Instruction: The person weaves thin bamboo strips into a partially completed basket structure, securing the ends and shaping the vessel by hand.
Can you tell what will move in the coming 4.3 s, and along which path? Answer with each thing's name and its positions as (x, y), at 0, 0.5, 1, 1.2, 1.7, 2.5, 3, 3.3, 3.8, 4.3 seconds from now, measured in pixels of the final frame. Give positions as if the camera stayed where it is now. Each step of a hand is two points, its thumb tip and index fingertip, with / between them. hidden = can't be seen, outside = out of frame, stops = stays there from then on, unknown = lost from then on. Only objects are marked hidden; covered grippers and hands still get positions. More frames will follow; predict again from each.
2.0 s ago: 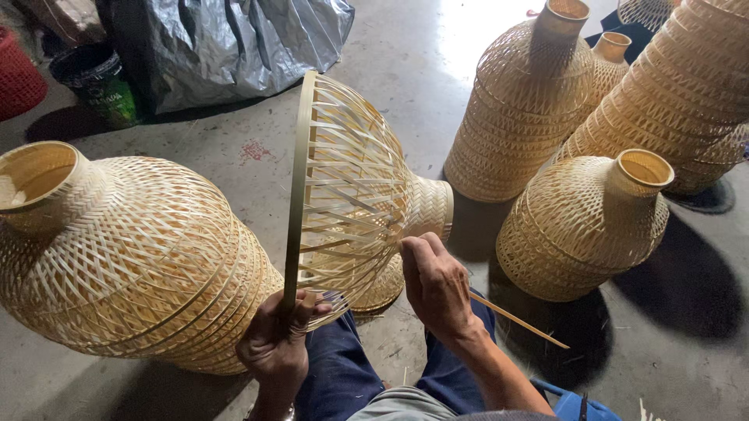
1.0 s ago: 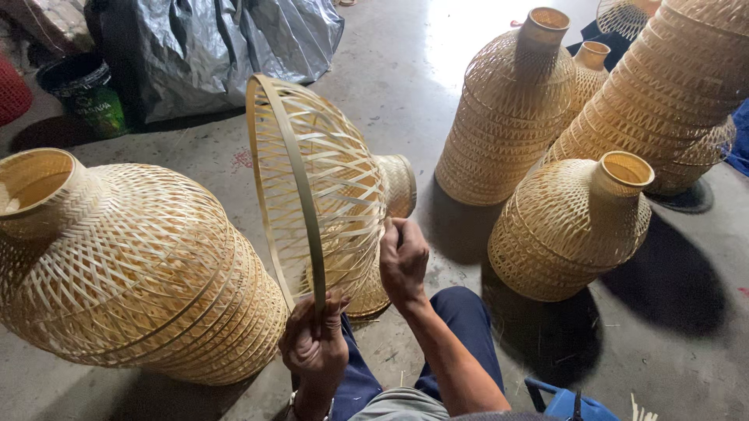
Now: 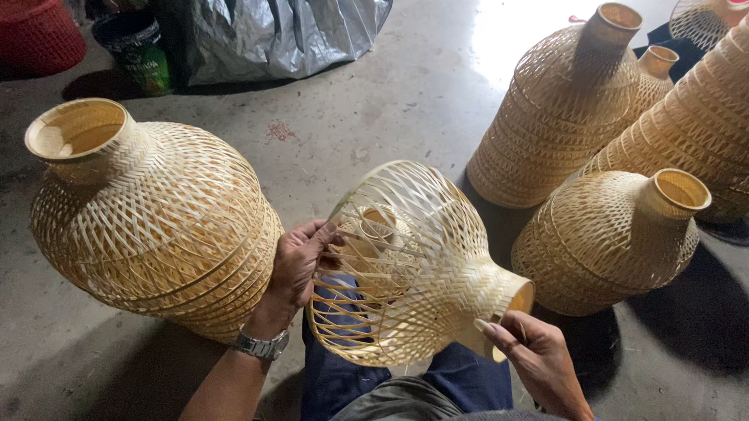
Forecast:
open-weave bamboo basket: (410, 267) (417, 295) (419, 293) (430, 274) (442, 245) (433, 213) (431, 205) (429, 211) (428, 213) (440, 203)
left hand: (329, 224)/(341, 230) (368, 233)/(369, 224) (380, 235)/(372, 222) (384, 237)/(376, 213) (395, 217)/(395, 197) (397, 186)/(386, 156) (381, 173)/(385, 166) (388, 182)/(390, 178) (393, 195)/(392, 185) (414, 208)/(408, 195)
right hand: (490, 330)/(500, 347) (501, 368)/(500, 372) (497, 377)/(500, 383) (499, 385)/(501, 382) (495, 352)/(493, 340) (488, 308)/(486, 306) (494, 295)/(490, 297) (490, 302)/(488, 308) (501, 294)/(500, 291) (432, 250)/(435, 239)

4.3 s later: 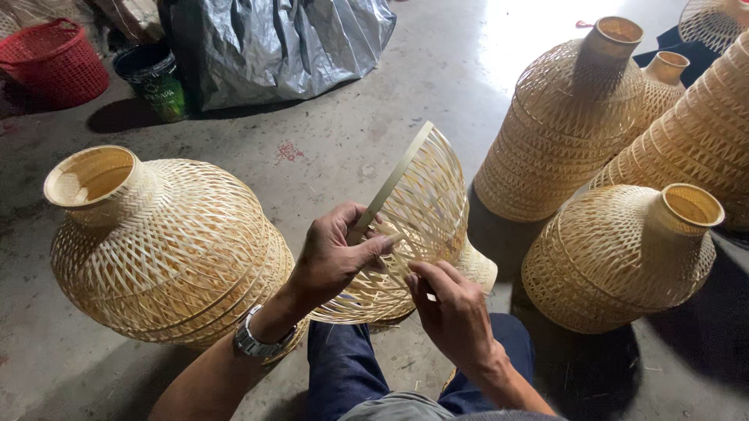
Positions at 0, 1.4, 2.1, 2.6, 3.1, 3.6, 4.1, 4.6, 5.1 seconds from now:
open-weave bamboo basket: (415, 232) (409, 254) (396, 269) (387, 301) (391, 310) (397, 309) stops
thin bamboo strip: hidden hidden hidden hidden hidden hidden hidden (526, 352) (538, 364)
left hand: (388, 239)/(383, 223) (377, 240)/(386, 242) (331, 214)/(348, 230) (343, 208)/(352, 207) (358, 208)/(362, 207) (358, 215)/(362, 211) (382, 257)/(353, 204) (391, 281)/(366, 213) (395, 296)/(368, 211)
right hand: (410, 279)/(413, 267) (400, 301)/(403, 280) (484, 363)/(499, 317) (480, 379)/(480, 332) (470, 418)/(463, 348) (493, 317)/(466, 303) (453, 341)/(446, 327) (441, 344)/(434, 312) (441, 330)/(433, 312)

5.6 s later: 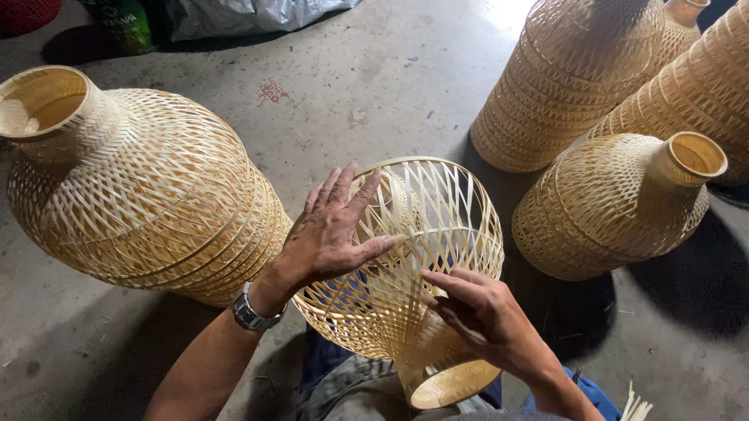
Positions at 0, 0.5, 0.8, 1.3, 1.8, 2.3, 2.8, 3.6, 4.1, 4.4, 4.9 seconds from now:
open-weave bamboo basket: (404, 271) (404, 275) (402, 274) (402, 274) (398, 275) (397, 278) (396, 278) (392, 282) (394, 283) stops
thin bamboo strip: (529, 351) (506, 373) (527, 364) (566, 347) (575, 369) hidden hidden (591, 409) hidden hidden hidden
left hand: (393, 246)/(375, 171) (395, 262)/(373, 172) (395, 261)/(372, 171) (396, 260)/(371, 173) (396, 260)/(369, 172) (392, 256)/(368, 170) (392, 254)/(366, 170) (396, 259)/(371, 171) (396, 261)/(372, 173) (396, 260)/(371, 172) (395, 270)/(369, 175)
right hand: (437, 305)/(425, 273) (442, 314)/(425, 280) (442, 312)/(424, 279) (453, 303)/(446, 285) (442, 296)/(448, 294) (434, 293)/(441, 295) (430, 290)/(435, 296) (426, 305)/(432, 296) (439, 318)/(439, 304) (438, 312)/(436, 300) (439, 295)/(438, 290)

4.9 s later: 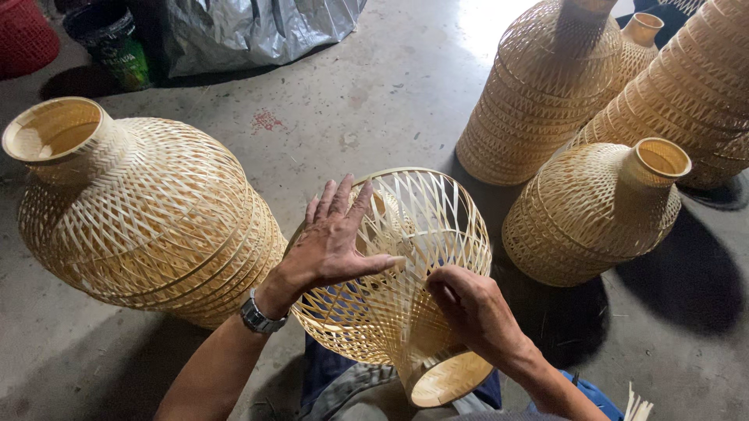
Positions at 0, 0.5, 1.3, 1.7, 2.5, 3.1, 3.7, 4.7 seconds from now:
right hand: (434, 288)/(433, 283) (435, 288)/(436, 283) (432, 294)/(442, 301) (430, 291)/(442, 300) (429, 291)/(432, 296) (426, 286)/(432, 292) (423, 288)/(436, 295) (404, 279)/(412, 276)

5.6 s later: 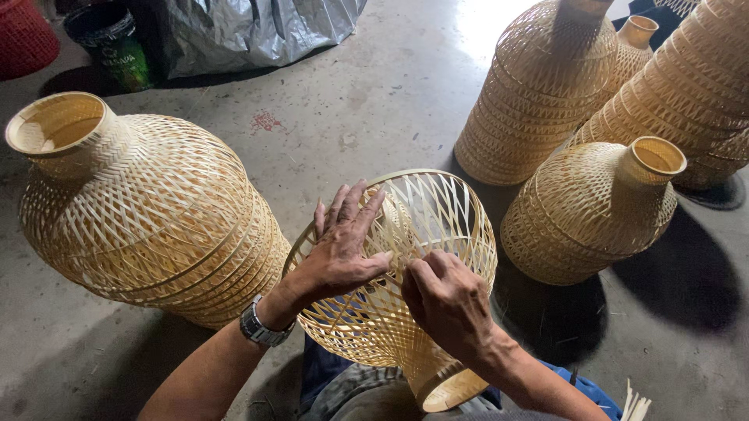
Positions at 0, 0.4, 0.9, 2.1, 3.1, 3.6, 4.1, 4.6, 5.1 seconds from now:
thin bamboo strip: hidden hidden hidden hidden (508, 377) (486, 375) (486, 371) (504, 384) (503, 389)
left hand: (388, 261)/(379, 190) (387, 262)/(377, 191) (384, 261)/(376, 193) (387, 264)/(377, 192) (389, 263)/(376, 191) (387, 263)/(373, 192) (386, 242)/(374, 191) (385, 236)/(389, 203) (384, 230)/(370, 193)
right hand: (405, 277)/(417, 279) (437, 310)/(452, 305) (434, 297)/(455, 309) (407, 273)/(421, 275) (435, 304)/(451, 306) (428, 297)/(445, 305) (428, 294)/(445, 301) (438, 304)/(449, 310) (438, 308)/(451, 316)

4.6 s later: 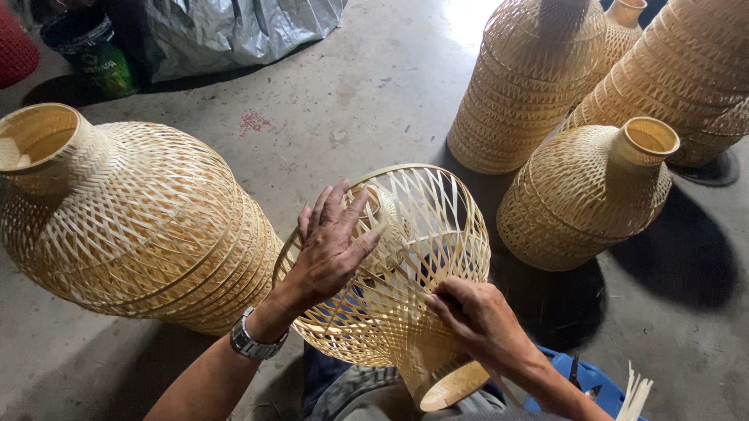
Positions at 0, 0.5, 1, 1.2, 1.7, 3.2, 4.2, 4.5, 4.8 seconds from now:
open-weave bamboo basket: (391, 281) (392, 286) (389, 285) (389, 285) (390, 287) (387, 288) (388, 291) (388, 293) (393, 296)
left hand: (372, 236)/(375, 203) (370, 230)/(355, 193) (374, 239)/(352, 194) (373, 238)/(349, 191) (371, 252)/(349, 194) (359, 243)/(341, 191) (361, 243)/(341, 194) (365, 242)/(342, 192) (337, 223)/(332, 188)
right hand: (428, 302)/(440, 308) (428, 307)/(442, 314) (422, 305)/(438, 312) (429, 314)/(443, 321) (431, 313)/(443, 321) (422, 303)/(437, 314) (420, 302)/(442, 310) (424, 312)/(441, 317) (436, 314)/(448, 325)

